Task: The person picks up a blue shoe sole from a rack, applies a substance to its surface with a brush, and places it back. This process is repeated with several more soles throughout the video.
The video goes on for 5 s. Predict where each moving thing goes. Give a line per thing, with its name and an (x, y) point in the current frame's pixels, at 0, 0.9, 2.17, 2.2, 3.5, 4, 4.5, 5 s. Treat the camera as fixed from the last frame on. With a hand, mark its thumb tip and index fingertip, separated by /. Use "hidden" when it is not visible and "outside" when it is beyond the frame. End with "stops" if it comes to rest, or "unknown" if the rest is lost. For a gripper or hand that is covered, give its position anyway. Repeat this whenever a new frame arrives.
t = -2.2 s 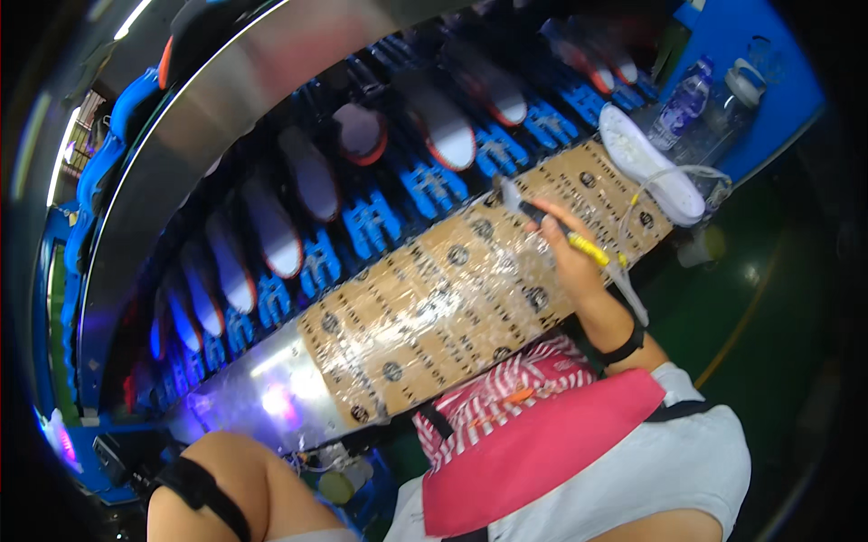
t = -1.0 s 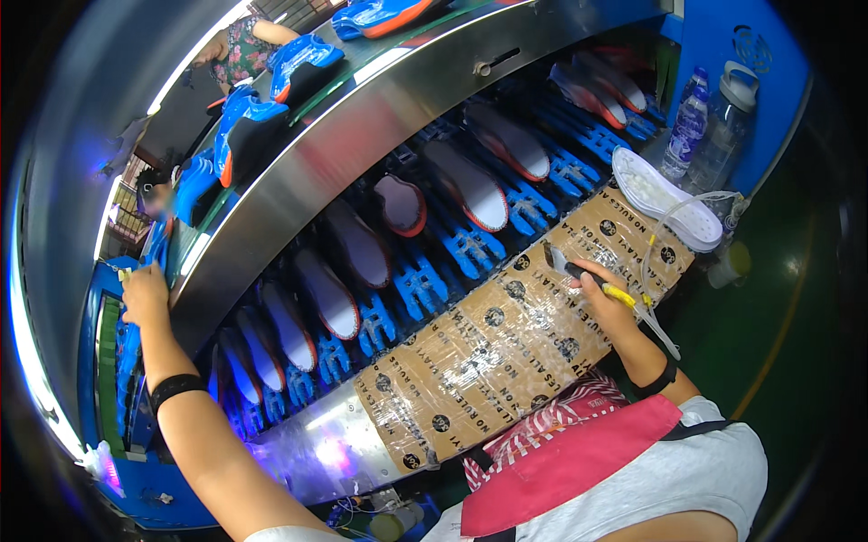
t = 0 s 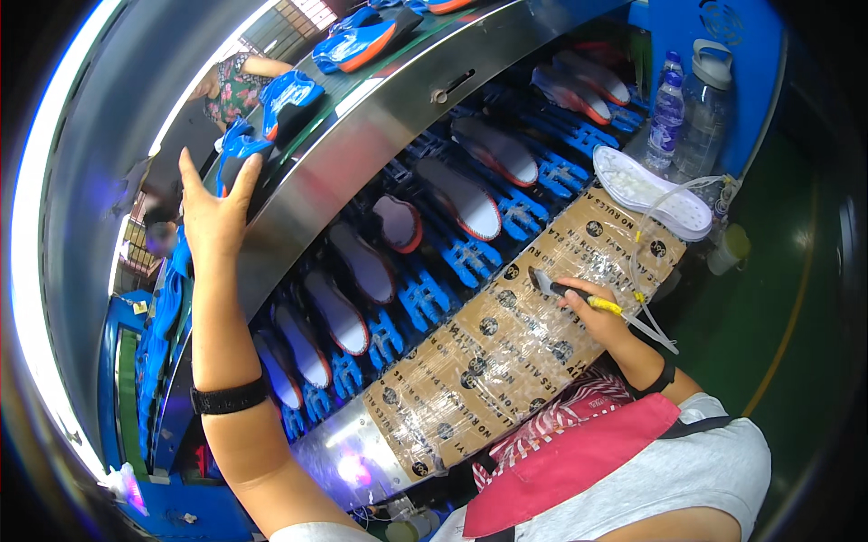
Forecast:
glue brush with yellow-taped handle and tube: (572, 293) (577, 294) (532, 302) (523, 306) (546, 304) (502, 385) (474, 429) (480, 427)
blue shoe sole with orange trim: (184, 240) (174, 250) (413, 339) (423, 338) (417, 399) (443, 387) (433, 390) (422, 393)
left hand: (252, 160)/(183, 151) (173, 268)/(157, 259) (419, 390)/(428, 356) (432, 391)/(437, 359) (408, 420)/(435, 383) (434, 412)/(468, 383) unknown
right hand: (568, 294)/(559, 283) (573, 295)/(564, 282) (532, 294)/(515, 278) (521, 299)/(504, 283) (535, 304)/(523, 290) (488, 395)/(478, 379) (463, 439)/(455, 427) (466, 440)/(453, 428)

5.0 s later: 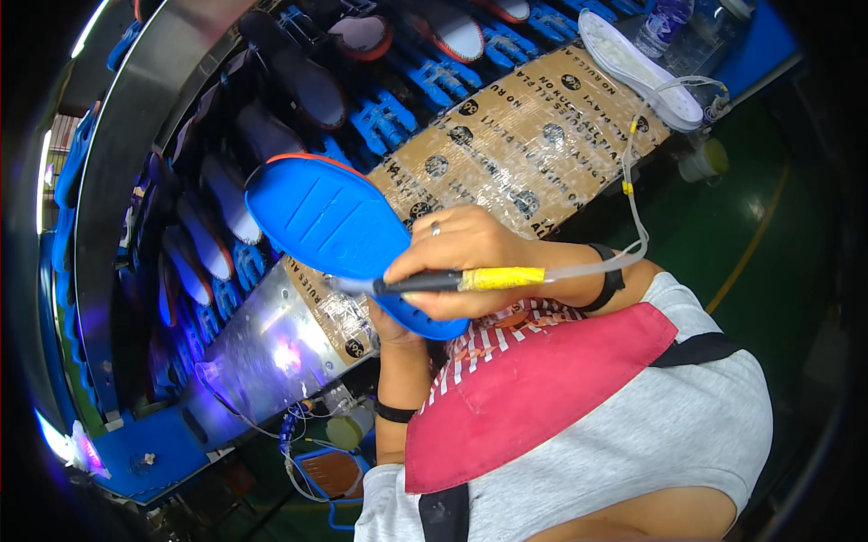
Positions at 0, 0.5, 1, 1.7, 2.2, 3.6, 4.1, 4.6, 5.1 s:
glue brush with yellow-taped handle and tube: (434, 280) (426, 288) (417, 313) (435, 316) (433, 327) (458, 273) (459, 224) (395, 231) (375, 262)
blue shoe sole with orange trim: (353, 244) (323, 253) (296, 262) (276, 254) (398, 236) (366, 260) (356, 262) (382, 246) (356, 236)
left hand: (366, 289)/(394, 242) (325, 285)/(360, 227) (314, 289)/(330, 237) (289, 298)/(328, 236) (353, 252)/(380, 243) (330, 272)/(356, 266) (321, 303)/(365, 255) (347, 295)/(376, 239) (350, 283)/(358, 240)
right hand: (414, 300)/(396, 281) (413, 302)/(395, 283) (410, 328)/(385, 311) (429, 347)/(406, 332) (432, 335)/(405, 335) (457, 299)/(432, 284) (452, 246)/(434, 222) (382, 237)/(371, 218) (368, 263)/(357, 245)

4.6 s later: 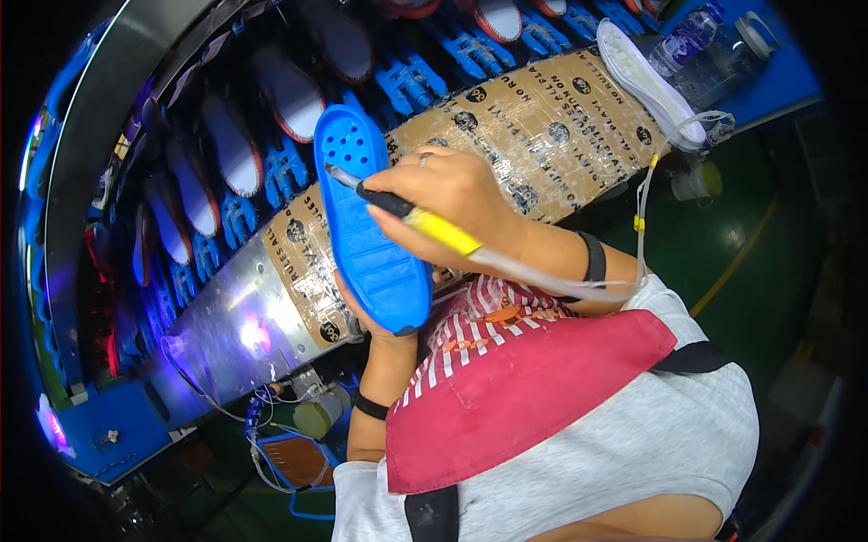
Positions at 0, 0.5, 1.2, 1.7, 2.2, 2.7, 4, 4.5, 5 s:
glue brush with yellow-taped handle and tube: (397, 207) (369, 240) (389, 289) (411, 279) (424, 299) (442, 308) (434, 306) (450, 205) (463, 215)
blue shoe sole with orange trim: (369, 228) (341, 215) (309, 210) (273, 210) (257, 200) (362, 199) (366, 259) (361, 251) (353, 241)
left hand: (326, 277)/(363, 220) (329, 264)/(343, 219) (294, 278)/(339, 204) (268, 283)/(299, 201) (251, 305)/(295, 202) (273, 243)/(335, 192) (303, 260)/(334, 241) (310, 278)/(343, 244) (305, 302)/(331, 247)
right hand: (381, 213)/(374, 190) (361, 241)/(352, 219) (380, 318)/(365, 301) (397, 302)/(377, 278) (418, 323)/(391, 304) (439, 340)/(411, 325) (424, 327)/(403, 315) (431, 226)/(427, 202) (443, 216)/(395, 161)

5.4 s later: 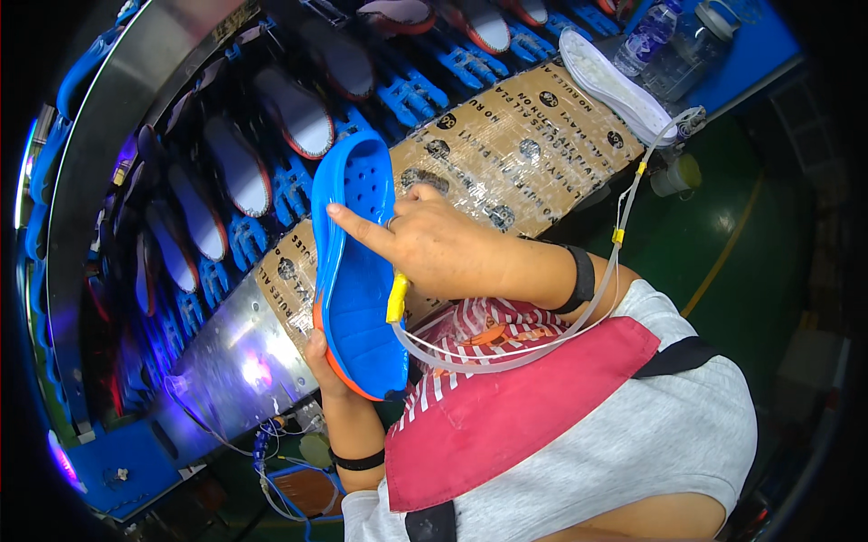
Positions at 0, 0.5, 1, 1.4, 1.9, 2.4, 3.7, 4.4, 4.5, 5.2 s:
glue brush with yellow-taped handle and tube: (406, 264) (402, 280) (461, 218) (494, 193) (514, 187) (531, 188) (535, 188) (543, 174) (529, 167) (511, 170)
blue shoe sole with orange trim: (358, 266) (354, 268) (276, 259) hidden hidden hidden hidden hidden hidden hidden
blue shoe sole with orange trim: hidden hidden hidden hidden hidden hidden hidden hidden (59, 135) (203, 197)
left hand: (314, 330)/(337, 278) (308, 334)/(328, 281) (263, 339)/(274, 271) unknown
right hand: (405, 268)/(339, 207) (395, 291)/(339, 229) (445, 236)/(400, 198) (486, 203)/(437, 166) (499, 195)/(468, 156) (515, 191)/(484, 158) (524, 195)/(495, 160) (530, 171)/(512, 123) (544, 156)/(519, 106) (498, 180)/(486, 156)

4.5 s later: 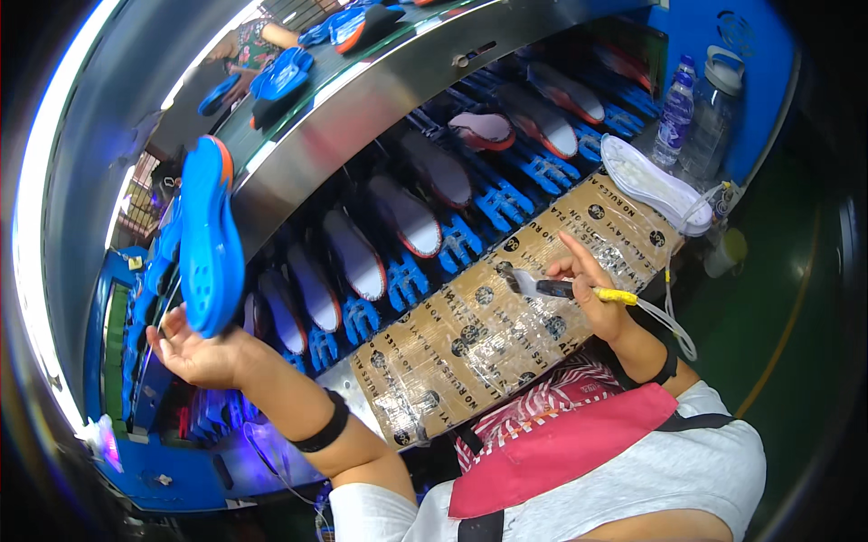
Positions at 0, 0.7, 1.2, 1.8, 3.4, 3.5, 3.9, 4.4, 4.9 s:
glue brush with yellow-taped handle and tube: (567, 289) (555, 291) (541, 306) (534, 302) (537, 312) (538, 311) (548, 306) (597, 281) (612, 276)
blue shoe sole with orange trim: (209, 237) (334, 305) (390, 353) (402, 335) (381, 322) (383, 319) (459, 269) (465, 240) (468, 237)
left hand: (164, 331)/(157, 308) (328, 332)/(365, 287) (365, 368)/(404, 337) (374, 408)/(434, 378) (350, 365)/(363, 349) (355, 357)/(367, 340) (406, 313)/(387, 311) (460, 258)/(436, 246) (473, 236)/(482, 248)
right hand: (575, 281)/(562, 235) (544, 300)/(536, 281) (532, 316)/(524, 298) (528, 310)/(519, 292) (526, 320)/(519, 304) (526, 321)/(519, 305) (534, 316)/(527, 299) (588, 286)/(582, 270) (604, 280)/(598, 265)

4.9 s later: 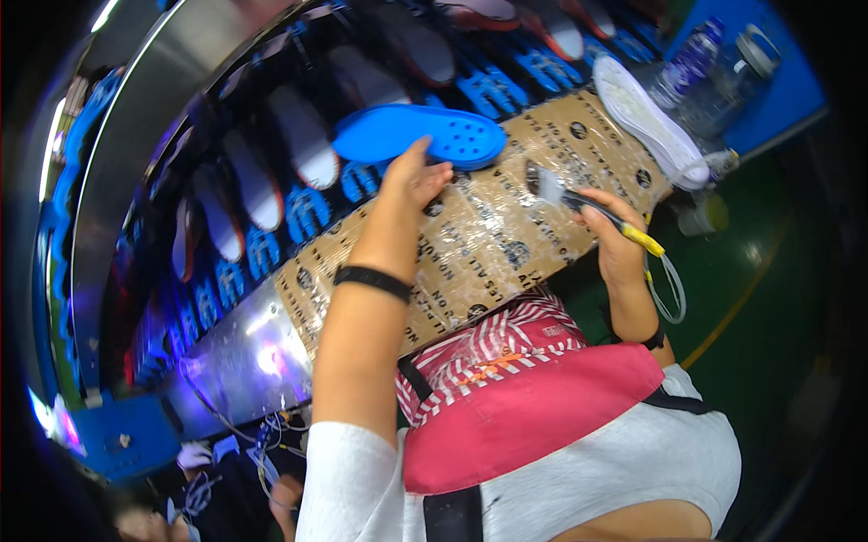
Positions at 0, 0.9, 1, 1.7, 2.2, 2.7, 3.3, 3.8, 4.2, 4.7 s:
glue brush with yellow-taped handle and tube: (597, 210) (566, 209) (572, 208) (474, 283) (425, 336) (427, 310) (422, 345) (418, 337) (419, 349) (444, 362)
blue shoe sole with orange trim: (418, 137) (405, 241) (408, 245) (375, 275) (375, 272) (370, 276) (346, 273) (316, 291) (293, 298) (296, 266)
left hand: (426, 136)/(433, 151) (379, 273)/(429, 246) (380, 283)/(429, 252) (356, 307)/(413, 264) (382, 311)/(419, 270) (373, 318)/(409, 275) (356, 309)/(390, 273) (326, 323)/(358, 271) (310, 329)/(335, 274) (299, 318)/(336, 271)
right hand: (587, 212)/(581, 193) (564, 211)/(555, 189) (572, 211)/(564, 189) (461, 299)/(441, 270) (409, 350)/(392, 338) (406, 317)/(389, 297) (405, 350)/(386, 336) (404, 354)/(384, 333) (412, 371)/(387, 354) (439, 383)/(416, 371)

